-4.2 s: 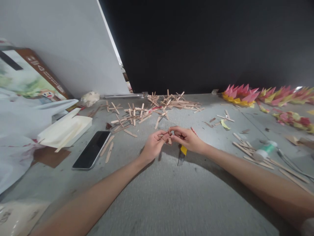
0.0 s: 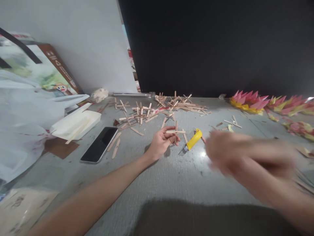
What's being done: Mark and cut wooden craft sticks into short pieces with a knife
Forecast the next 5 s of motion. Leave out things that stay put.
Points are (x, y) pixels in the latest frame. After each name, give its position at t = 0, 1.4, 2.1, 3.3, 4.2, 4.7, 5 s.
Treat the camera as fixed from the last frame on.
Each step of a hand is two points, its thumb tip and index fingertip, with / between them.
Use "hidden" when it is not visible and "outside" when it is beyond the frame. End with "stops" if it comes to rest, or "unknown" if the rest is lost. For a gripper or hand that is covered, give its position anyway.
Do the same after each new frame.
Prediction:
yellow utility knife: (192, 141) (188, 143) (190, 134) (187, 135) (190, 136) stops
crossed wooden craft sticks: (177, 132) (172, 131) (176, 134) (179, 138) stops
short wooden craft stick: (175, 132) (184, 126) stops
left hand: (179, 137)/(176, 130) (175, 133)/(171, 132) (178, 133)/(178, 137) (181, 137)/(178, 140) (180, 138)/(179, 142) stops

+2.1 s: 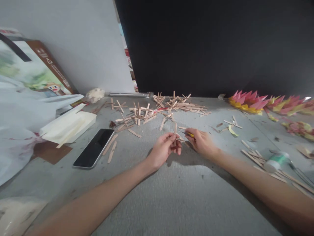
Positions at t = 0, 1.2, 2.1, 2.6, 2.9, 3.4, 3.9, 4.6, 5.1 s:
left hand: (178, 135)/(178, 139) (181, 139)/(178, 142) stops
right hand: (187, 136)/(182, 134) (185, 137)/(185, 141) (190, 140)/(181, 138) (190, 140)/(180, 138) (190, 142)/(180, 140) stops

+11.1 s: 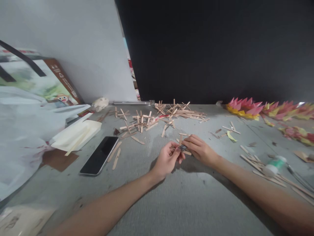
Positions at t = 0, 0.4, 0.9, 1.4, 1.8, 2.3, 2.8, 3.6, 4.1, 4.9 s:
yellow utility knife: (187, 147) (188, 146) (188, 146) (189, 146) (189, 146) (193, 144) (196, 138) (209, 155) stops
crossed wooden craft sticks: (180, 147) (179, 146) (180, 146) (180, 147) (180, 147) (179, 144) (176, 141) (173, 138) (172, 139) (175, 144)
short wooden craft stick: (185, 134) (185, 134) (185, 134) (185, 134) (185, 134) (185, 134) (185, 134) (186, 134) (173, 143) (173, 144)
left hand: (183, 146)/(179, 150) (182, 146)/(179, 150) (182, 147)/(179, 151) (183, 146)/(179, 151) (182, 147)/(179, 151) (181, 144)/(178, 149) (177, 141)/(174, 145) (175, 139)/(173, 144) (175, 141)/(171, 143) (178, 143)/(172, 145)
right hand: (188, 149)/(180, 145) (188, 148)/(180, 145) (188, 148)/(180, 145) (188, 148)/(179, 145) (187, 148)/(179, 145) (191, 143)/(183, 139) (189, 141)/(185, 133) (191, 133)/(191, 136) (181, 142)/(182, 145) (181, 144)/(180, 146)

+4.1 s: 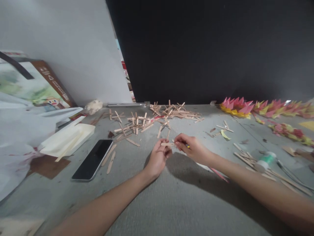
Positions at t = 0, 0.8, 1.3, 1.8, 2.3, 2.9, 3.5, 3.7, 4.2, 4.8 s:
crossed wooden craft sticks: (167, 140) (170, 145) (173, 145) stops
left hand: (170, 142)/(166, 144) (173, 144)/(168, 146) (174, 147)/(172, 145) (176, 146)/(176, 146) (174, 143)/(179, 146) (173, 144)/(175, 146) stops

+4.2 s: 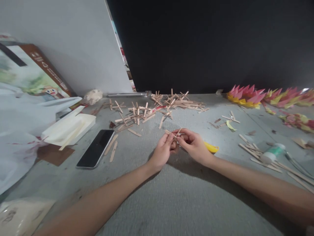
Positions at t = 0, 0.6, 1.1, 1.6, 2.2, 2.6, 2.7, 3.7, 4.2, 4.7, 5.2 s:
crossed wooden craft sticks: (177, 136) (176, 137) (176, 137) (176, 136) (176, 137) (176, 136) (177, 136) (180, 150) (180, 150) (180, 147) (180, 133)
short wooden craft stick: (171, 134) (171, 134) (171, 135) (171, 134) (170, 134) (171, 134) (173, 134) (174, 147) (174, 146) (175, 144) (176, 131)
left hand: (174, 133)/(178, 136) (175, 134)/(178, 137) (175, 134)/(178, 137) (175, 134)/(178, 136) (175, 134)/(177, 137) (175, 134)/(176, 139) (175, 136)/(176, 138) (179, 151)/(179, 146) (177, 149)/(178, 145) (176, 146)/(178, 140) (180, 143)/(179, 132)
right hand: (176, 138)/(172, 136) (175, 138)/(173, 137) (175, 139)/(174, 138) (175, 138)/(174, 139) (175, 139)/(172, 138) (176, 137)/(172, 136) (177, 138)/(172, 137) (182, 150)/(176, 151) (181, 150)/(175, 152) (181, 147)/(177, 151) (183, 135)/(183, 135)

